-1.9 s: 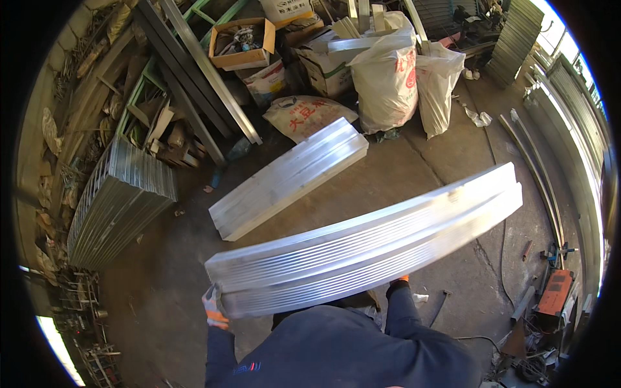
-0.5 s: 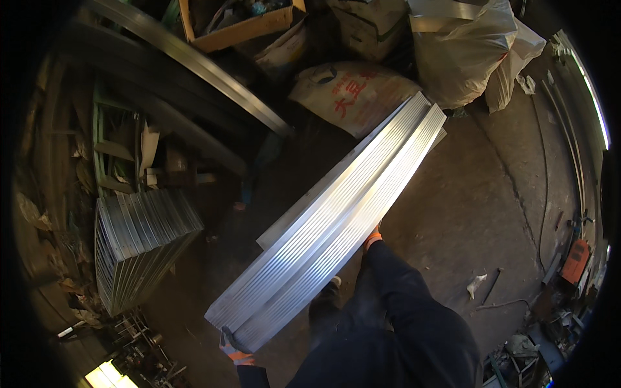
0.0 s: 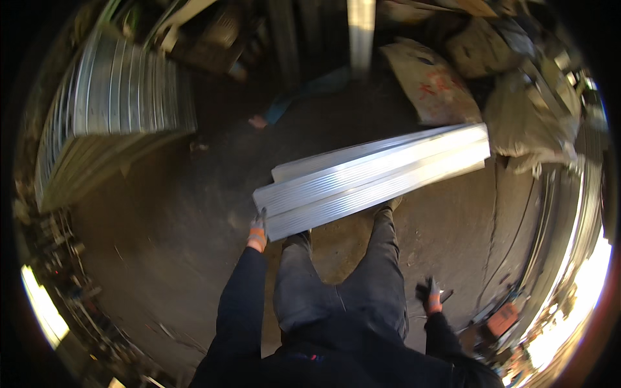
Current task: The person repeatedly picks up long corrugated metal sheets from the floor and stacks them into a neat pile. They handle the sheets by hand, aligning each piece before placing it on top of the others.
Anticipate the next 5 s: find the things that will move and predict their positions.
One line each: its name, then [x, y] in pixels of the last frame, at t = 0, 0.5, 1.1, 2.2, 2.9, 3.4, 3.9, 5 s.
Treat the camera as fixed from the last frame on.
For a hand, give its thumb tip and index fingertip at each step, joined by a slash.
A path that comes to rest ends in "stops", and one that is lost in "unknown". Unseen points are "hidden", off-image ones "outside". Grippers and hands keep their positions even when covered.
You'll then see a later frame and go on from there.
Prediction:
pair of ribbed silver metal channels: [376, 178] [362, 176] [370, 175] [380, 152] [380, 152] [380, 152] [380, 152] hidden
left hand: [262, 207]/[264, 207] [267, 188]/[268, 190] [279, 191]/[279, 191] [261, 230]/[258, 229] [242, 256]/[243, 256] [222, 246]/[226, 246] [337, 285]/[333, 281] [409, 374]/[409, 371]
right hand: [430, 274]/[423, 276] [399, 304]/[399, 295] [402, 301]/[402, 297] [360, 260]/[360, 254] [326, 282]/[329, 270] [326, 305]/[330, 296] [323, 347]/[323, 345] [344, 375]/[343, 371]

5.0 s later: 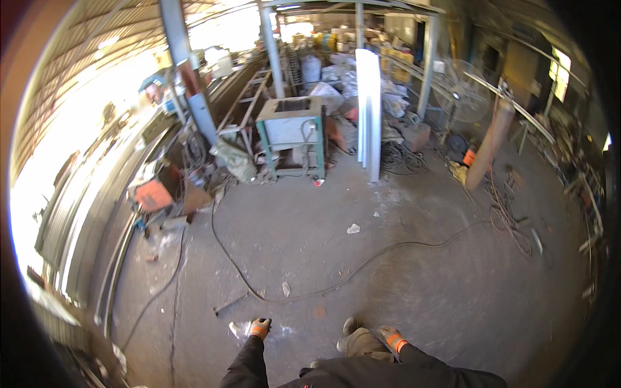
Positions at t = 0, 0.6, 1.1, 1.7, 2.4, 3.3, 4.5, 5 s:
single ribbed silver metal channel: [374, 116] [374, 116] [374, 116] [374, 116] [380, 107] [360, 160] [330, 207] [311, 201]
left hand: [272, 319]/[272, 322] [313, 258]/[312, 263] [332, 189]/[330, 194] [332, 153]/[331, 160] [346, 90]/[341, 88] [359, 74]/[359, 68] [325, 113]/[324, 116] [267, 114]/[257, 114]
right hand: [378, 329]/[378, 329] [399, 251]/[399, 253] [397, 211]/[399, 215] [372, 76]/[376, 73] [370, 61]/[371, 54] [382, 128]/[378, 136] [367, 151]/[360, 160] [360, 141]/[354, 146]

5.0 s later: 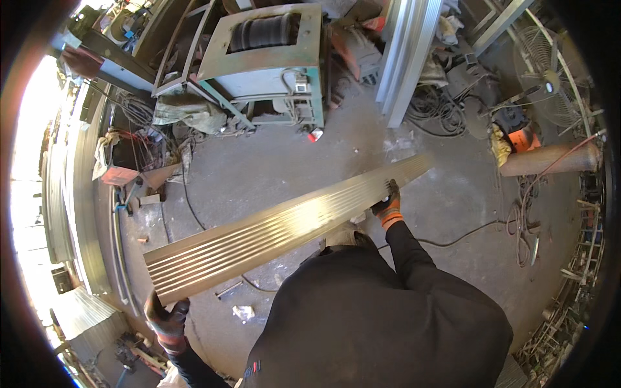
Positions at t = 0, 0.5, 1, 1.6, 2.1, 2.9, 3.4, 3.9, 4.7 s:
single ribbed silver metal channel: [301, 223] [249, 190] [227, 138] [234, 60] [248, 40] [229, 142] [227, 193] [220, 180] [225, 99]
left hand: [183, 304]/[163, 285] [172, 273]/[153, 230] [191, 268]/[178, 238] [221, 171]/[218, 154] [230, 114]/[230, 101] [226, 247]/[226, 224] [238, 304]/[234, 280] [231, 310]/[215, 288] [213, 224]/[214, 203]
right hand: [394, 179]/[380, 177] [339, 153]/[335, 151] [261, 91]/[291, 80] [238, 31]/[252, 13] [253, 4]/outside [229, 87]/[234, 68] [221, 145]/[224, 123] [218, 162]/[252, 142] [223, 57]/[229, 38]

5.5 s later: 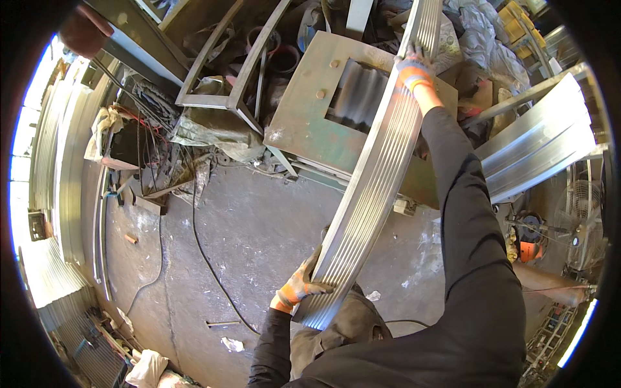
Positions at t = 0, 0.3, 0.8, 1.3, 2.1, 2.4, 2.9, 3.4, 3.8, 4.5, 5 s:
single ribbed silver metal channel: [386, 160] [365, 213] [308, 325] [301, 350] [334, 248] [385, 156] [383, 152] [340, 255] [306, 322] [303, 351] [310, 324]
left hand: [330, 290]/[320, 247] [303, 339]/[296, 300] outside/[268, 367] outside/[260, 383] [281, 362]/[275, 328] [337, 281]/[328, 240] [334, 270]/[328, 232] [288, 351]/[287, 319] outside/[270, 361] outside/[257, 380] outside/[261, 370]
right hand: [397, 55]/[411, 39] [382, 105]/[397, 85] [324, 253]/[343, 232] [303, 316]/[338, 299] [340, 165]/[365, 132] [390, 59]/[401, 43] [394, 56]/[406, 42] [360, 157]/[377, 133] [318, 261]/[335, 240] [309, 311]/[346, 295] [337, 268]/[367, 247]

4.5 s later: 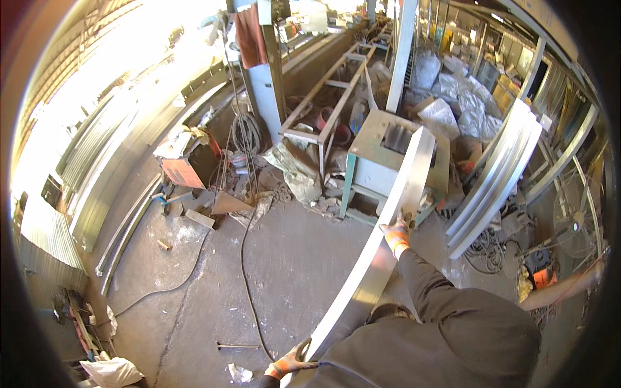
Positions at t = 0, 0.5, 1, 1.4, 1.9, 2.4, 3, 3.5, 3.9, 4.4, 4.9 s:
single ribbed silver metal channel: [376, 257] [384, 227] [409, 158] [419, 152] [405, 184] [378, 251] [374, 271] [398, 249] [467, 208] [473, 158] [376, 299]
left hand: [313, 363]/[306, 339] [326, 331]/[324, 307] [394, 210]/[385, 195] [409, 184]/[400, 181] [383, 241]/[376, 230] [329, 322]/[331, 320] [319, 352]/[319, 347] [237, 340]/[220, 332] [243, 367]/[215, 359] outside/[247, 387] [321, 320]/[306, 268]
right hand: [381, 225]/[403, 207] [395, 198]/[410, 186] [407, 126]/[414, 118] [415, 115]/[422, 110] [406, 146]/[414, 135] [384, 204]/[393, 190] [380, 236]/[407, 225] [423, 244]/[422, 231] [454, 255]/[458, 233] [469, 274]/[485, 236] [430, 324]/[420, 293]

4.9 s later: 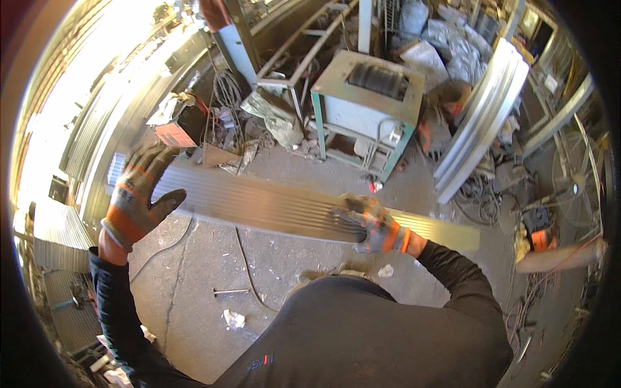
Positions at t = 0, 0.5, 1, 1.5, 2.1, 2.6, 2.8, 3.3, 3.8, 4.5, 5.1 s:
single ribbed silver metal channel: [286, 210] [344, 224] [325, 150] [349, 121] [373, 94] [369, 105] [356, 124] [324, 179] [336, 166] [375, 93] [359, 106]
left hand: [186, 199]/[175, 157] [242, 280]/[256, 257] [248, 243]/[261, 206] [302, 180]/[304, 163] [354, 120]/[352, 119] [344, 138]/[344, 134] [327, 165]/[329, 158] [288, 245]/[293, 228] [288, 252]/[296, 254] [355, 123]/[354, 121] [331, 151]/[332, 144]
right hand: [356, 249]/[336, 210] [343, 243]/[311, 235] [378, 84]/[419, 66] [367, 83]/[384, 74] [378, 54]/[388, 50] [376, 66]/[385, 61] [367, 80]/[377, 74] [338, 126]/[350, 116] [357, 126]/[368, 116] [381, 54]/[386, 47] [370, 68]/[376, 59]

